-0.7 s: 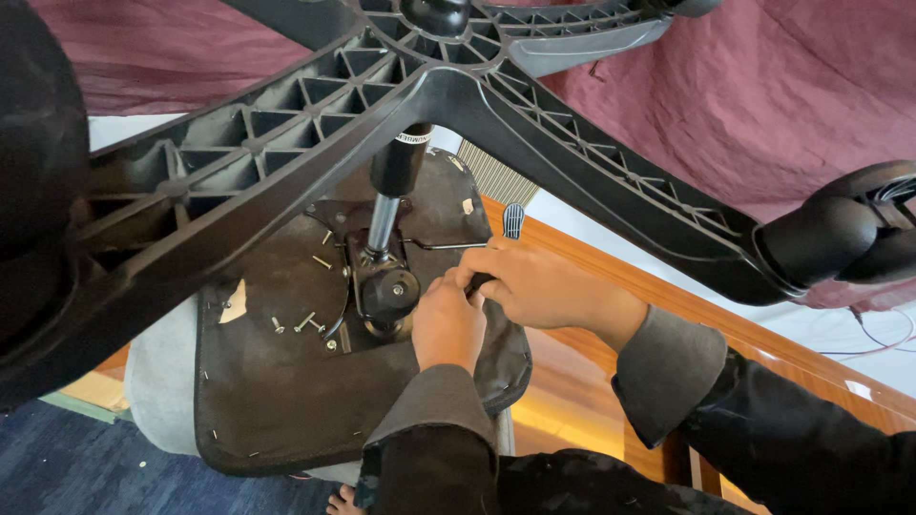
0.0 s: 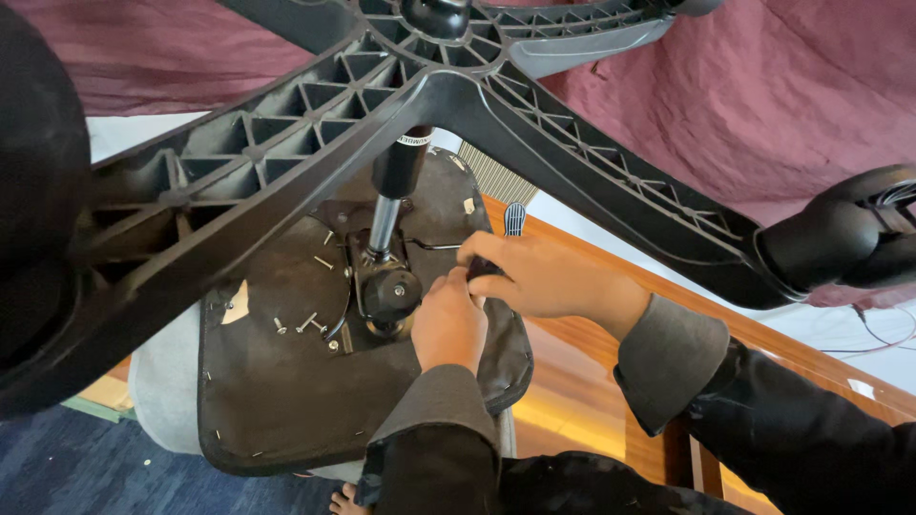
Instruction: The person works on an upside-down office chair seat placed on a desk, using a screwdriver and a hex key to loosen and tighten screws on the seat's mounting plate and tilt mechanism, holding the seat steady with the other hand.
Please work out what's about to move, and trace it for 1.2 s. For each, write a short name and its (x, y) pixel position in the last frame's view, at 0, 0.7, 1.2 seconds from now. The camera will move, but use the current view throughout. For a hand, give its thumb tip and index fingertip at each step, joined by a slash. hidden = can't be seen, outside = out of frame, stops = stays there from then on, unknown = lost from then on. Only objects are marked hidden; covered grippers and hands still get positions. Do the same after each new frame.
right hand: (480, 284)/(468, 260) (463, 269)/(468, 249) (483, 286)/(476, 280)

